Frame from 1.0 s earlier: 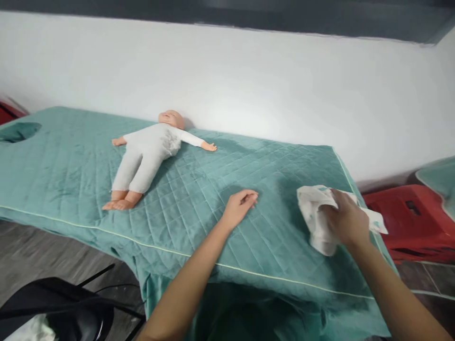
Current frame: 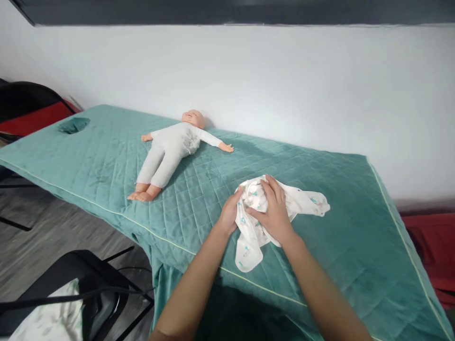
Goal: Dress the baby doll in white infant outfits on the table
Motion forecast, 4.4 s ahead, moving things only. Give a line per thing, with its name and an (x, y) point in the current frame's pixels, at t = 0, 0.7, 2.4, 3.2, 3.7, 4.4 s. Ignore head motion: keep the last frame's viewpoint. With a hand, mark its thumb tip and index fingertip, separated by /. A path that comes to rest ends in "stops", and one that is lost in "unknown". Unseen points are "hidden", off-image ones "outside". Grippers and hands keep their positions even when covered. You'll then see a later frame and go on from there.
white printed baby shirt: (259, 223) (266, 214) (266, 213) (254, 188) (278, 204) (260, 212)
crumpled white printed baby garment: (256, 199) hidden hidden (379, 241) stops
left hand: (243, 188)/(252, 189) (242, 186)/(245, 185) (244, 189)/(246, 187) (223, 170)/(235, 162) (201, 163)/(207, 153) (245, 189)/(244, 179)

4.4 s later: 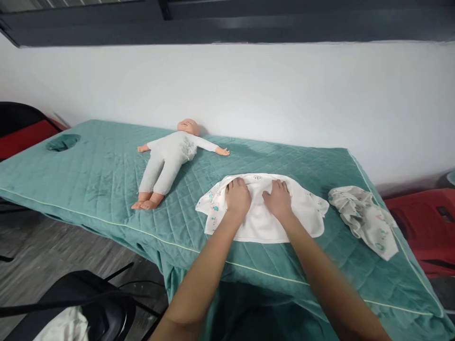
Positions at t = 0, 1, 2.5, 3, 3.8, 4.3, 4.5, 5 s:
white printed baby shirt: (260, 208) (261, 185) (263, 184) (263, 184) (259, 184) (265, 182) stops
left hand: (244, 187)/(242, 179) (250, 166)/(245, 155) (254, 164)/(247, 157) (253, 164)/(246, 159) (215, 175)/(211, 170) (203, 161)/(208, 158) (204, 163)/(211, 157) (220, 164)/(222, 161)
right hand: (267, 191)/(270, 182) (268, 169)/(279, 160) (266, 168)/(278, 162) (266, 169)/(275, 161) (257, 171)/(258, 160) (240, 160)/(247, 152) (242, 159)/(247, 151) (246, 161)/(249, 153)

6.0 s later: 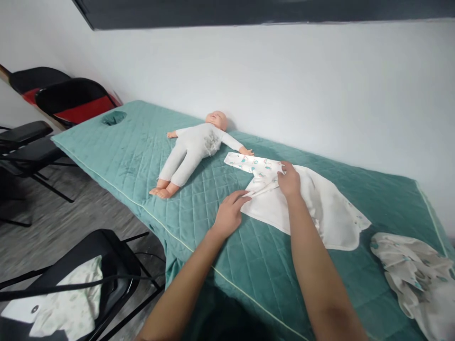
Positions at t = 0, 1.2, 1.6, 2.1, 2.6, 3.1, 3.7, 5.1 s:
white printed baby shirt: (299, 202) (299, 201) (295, 199) (295, 198) (290, 199) stops
left hand: (236, 208)/(252, 199) (261, 215)/(264, 210) (233, 186)/(233, 185) (250, 195)/(254, 187) (247, 192)/(252, 186) (247, 192)/(251, 187) stops
right hand: (281, 173)/(280, 163) (281, 167)/(283, 165) (281, 163)/(280, 161) (266, 182)/(265, 172) (344, 205)/(350, 212) (349, 193)/(347, 190) (329, 197)/(322, 181) (260, 178)/(265, 165)

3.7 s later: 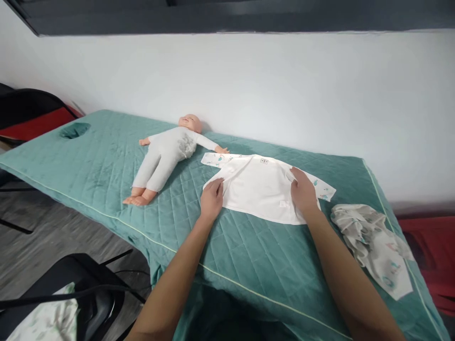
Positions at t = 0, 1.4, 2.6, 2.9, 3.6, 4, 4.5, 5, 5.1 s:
right hand: (296, 181)/(289, 169) (236, 174)/(240, 161) (263, 178)/(266, 169) (255, 176)/(258, 167) (241, 175)/(242, 166) (235, 175)/(238, 165) (237, 174)/(239, 165) (263, 173)/(270, 166) (266, 172)/(274, 167)

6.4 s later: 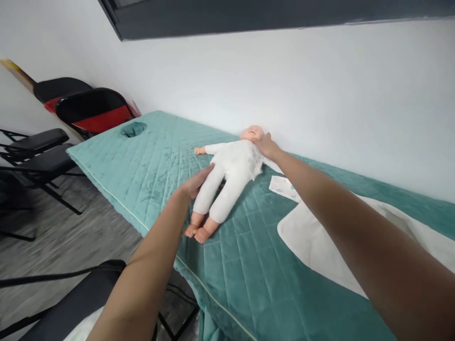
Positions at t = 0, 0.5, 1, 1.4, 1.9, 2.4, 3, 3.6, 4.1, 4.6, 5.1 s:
baby doll with white cloth body: (238, 161) (311, 186) (385, 226) (390, 230) (376, 233) (401, 246) (396, 245) (396, 244) (392, 231) stops
white printed baby shirt: (348, 242) (348, 242) (348, 242) (348, 242) (326, 245) (332, 241) (334, 240) (332, 237) (346, 241) (350, 240) (408, 269)
left hand: (215, 164)/(223, 177) (289, 190)/(293, 199) unknown
right hand: (252, 136)/(260, 129) (326, 152)/(347, 135) (430, 198)/(447, 185) (424, 202)/(424, 186) (333, 199)/(330, 191) (349, 203)/(349, 197) (347, 204)/(351, 201) (343, 201)/(341, 193) outside outside/(453, 229) (454, 241)/(438, 224)

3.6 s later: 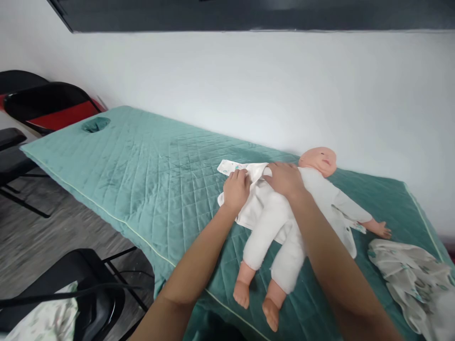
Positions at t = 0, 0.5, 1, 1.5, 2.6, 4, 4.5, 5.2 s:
baby doll with white cloth body: (299, 202) (300, 194) (299, 193) (292, 190) hidden (275, 190) stops
white printed baby shirt: (259, 204) (272, 206) (272, 204) (298, 216) (300, 216) (291, 209) (285, 204) (284, 201)
left hand: (248, 177)/(248, 175) (248, 182)/(243, 180) (270, 177)/(263, 172) (285, 168)/(287, 169) (286, 160)/(282, 163) (244, 189)/(246, 188) (260, 204)/(262, 203) (290, 168)/(279, 162)
right hand: (266, 174)/(269, 169) (335, 190)/(339, 185) (334, 190)/(335, 188) (320, 192)/(323, 184) unknown

